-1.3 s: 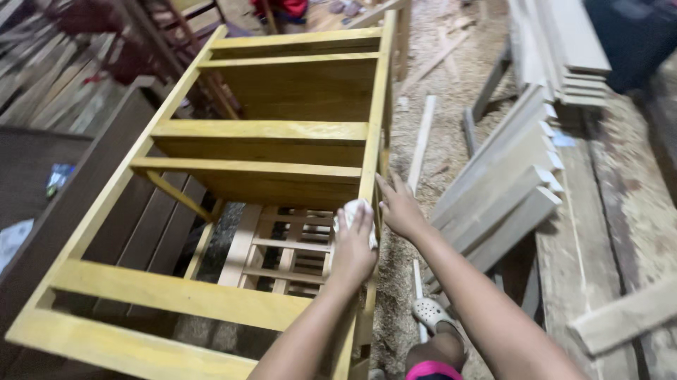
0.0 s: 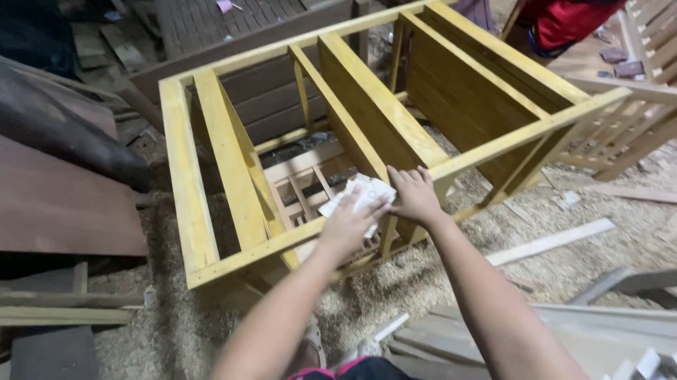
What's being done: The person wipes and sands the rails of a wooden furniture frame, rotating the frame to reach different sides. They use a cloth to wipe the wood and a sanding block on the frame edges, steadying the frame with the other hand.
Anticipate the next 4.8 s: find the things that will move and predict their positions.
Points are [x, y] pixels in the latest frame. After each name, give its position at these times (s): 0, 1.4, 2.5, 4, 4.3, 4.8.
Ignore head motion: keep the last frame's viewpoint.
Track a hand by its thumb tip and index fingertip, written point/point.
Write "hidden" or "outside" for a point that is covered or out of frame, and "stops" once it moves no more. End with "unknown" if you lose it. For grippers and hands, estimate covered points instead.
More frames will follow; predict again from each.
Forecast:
sandpaper sheet, maroon with white backing: [360, 197] [206, 251] [220, 253] [252, 233] [206, 258] [230, 247]
left hand: [355, 223]/[385, 206] [240, 243]/[241, 237] [254, 245]/[254, 245] [272, 244]/[279, 227] [227, 268]/[240, 250] [254, 254]/[265, 231]
right hand: [384, 209]/[390, 162] [284, 242]/[281, 224] [289, 241]/[282, 227] [323, 229]/[323, 210] stops

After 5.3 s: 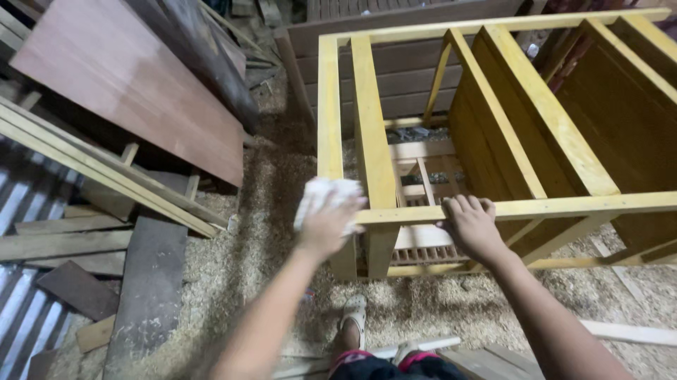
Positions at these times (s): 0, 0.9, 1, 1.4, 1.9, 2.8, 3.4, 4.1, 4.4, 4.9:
sandpaper sheet, maroon with white backing: [327, 203] [378, 196] [417, 194] [334, 196] [322, 197] [369, 207] [327, 211] [272, 207] [375, 198] [375, 202]
left hand: [366, 222]/[369, 198] [405, 223]/[409, 201] [438, 216]/[441, 193] [353, 213]/[356, 198] [346, 211]/[350, 197] [356, 230]/[391, 226] [334, 241]/[348, 230] [300, 213]/[300, 208] [405, 225]/[409, 205] [396, 230]/[408, 221]
right hand: [438, 222]/[445, 203] [442, 223]/[448, 208] [443, 223]/[450, 207] [438, 224]/[445, 205] [438, 223]/[446, 205] [443, 222]/[445, 204] [446, 221]/[446, 203] [445, 220]/[446, 203] [446, 216]/[445, 199] [515, 212]/[514, 190]

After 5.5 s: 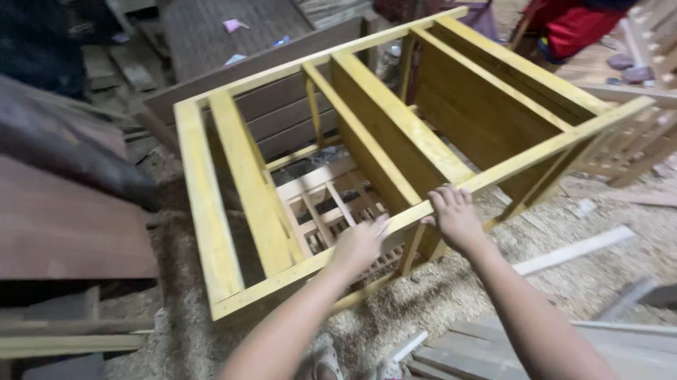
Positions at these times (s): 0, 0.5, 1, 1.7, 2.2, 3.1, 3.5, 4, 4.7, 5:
sandpaper sheet, maroon with white backing: [372, 230] [352, 266] [336, 274] [358, 266] [339, 281] hidden hidden [407, 221] [322, 248] [385, 220]
left hand: [384, 232]/[386, 229] [365, 236]/[358, 246] [346, 248]/[349, 240] [369, 238]/[371, 236] [352, 249]/[355, 244] [371, 246]/[379, 234] [405, 233]/[408, 218] [402, 229]/[409, 213] [330, 273]/[352, 249] [388, 256]/[400, 235]

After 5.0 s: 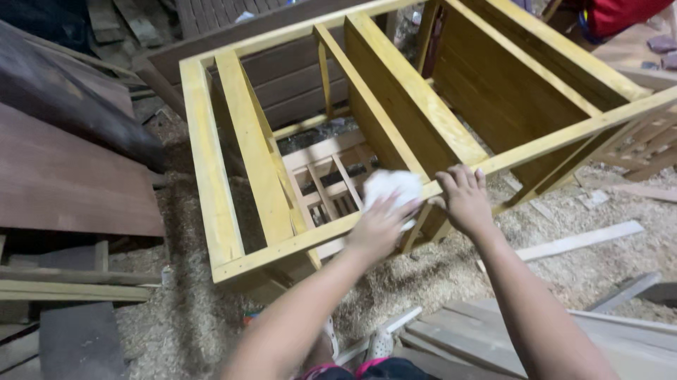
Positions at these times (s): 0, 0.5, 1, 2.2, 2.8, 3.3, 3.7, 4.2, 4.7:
sandpaper sheet, maroon with white backing: [392, 195] [353, 210] [237, 247] [285, 236] [329, 219] [346, 205] [239, 243] [239, 242] [323, 211]
left hand: [392, 232]/[406, 212] [355, 243]/[378, 217] [242, 271]/[263, 248] [291, 255]/[311, 246] [337, 242]/[355, 228] [346, 223]/[361, 210] [242, 268]/[262, 252] [240, 266]/[261, 250] [326, 242]/[345, 225]
right hand: [428, 201]/[438, 175] [427, 200]/[437, 174] [428, 197]/[438, 171] [430, 195]/[440, 169] [441, 183]/[440, 171] [437, 178]/[439, 166] [436, 176]/[438, 162] stops

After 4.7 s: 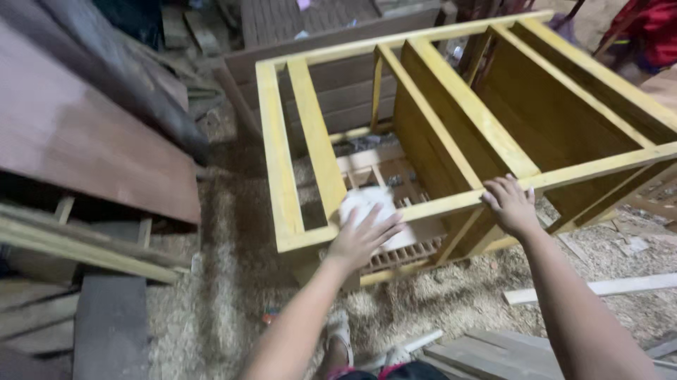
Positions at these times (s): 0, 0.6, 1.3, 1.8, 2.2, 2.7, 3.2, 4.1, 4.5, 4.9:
sandpaper sheet, maroon with white backing: [368, 211] [381, 208] [438, 188] [469, 217] [485, 245] [469, 241] [482, 230] [412, 253] [453, 219] [466, 219]
left hand: [367, 240]/[387, 226] [380, 238]/[407, 226] [482, 211]/[491, 201] [461, 197]/[451, 209] [459, 187]/[444, 189] [447, 234]/[436, 231] [440, 235]/[426, 231] [424, 217]/[410, 206] [418, 218]/[409, 211] [412, 209]/[405, 203]
right hand: [479, 191]/[482, 177] [480, 192]/[481, 181] [490, 190]/[489, 173] [513, 217]/[475, 201] [514, 238]/[496, 230] [495, 223]/[484, 225] [473, 216]/[469, 219] [430, 245]/[426, 233] [478, 226]/[452, 215] [473, 217]/[462, 213]

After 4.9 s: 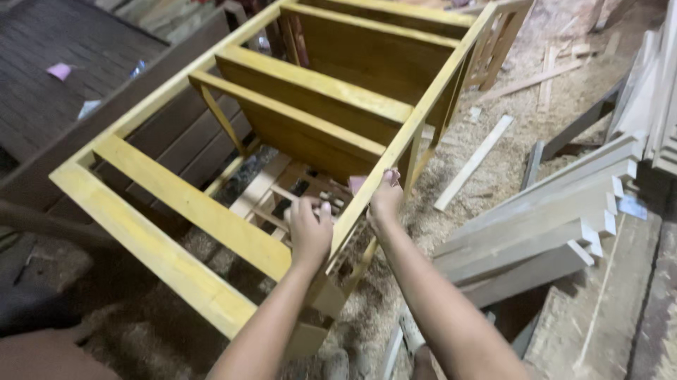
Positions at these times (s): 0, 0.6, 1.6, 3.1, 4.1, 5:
sandpaper sheet, maroon with white backing: [373, 183] [355, 240] [356, 204] [377, 175] [370, 199] [386, 169]
left hand: [326, 207]/[316, 206] [323, 201]/[313, 204] [327, 202]/[323, 205] [323, 207]/[320, 207] [307, 226]/[297, 238] [308, 219]/[305, 225]
right hand: [378, 178]/[366, 180] [364, 219]/[348, 214] [371, 195]/[355, 198] [368, 187]/[370, 168] [352, 223]/[351, 215] [371, 189]/[379, 194]

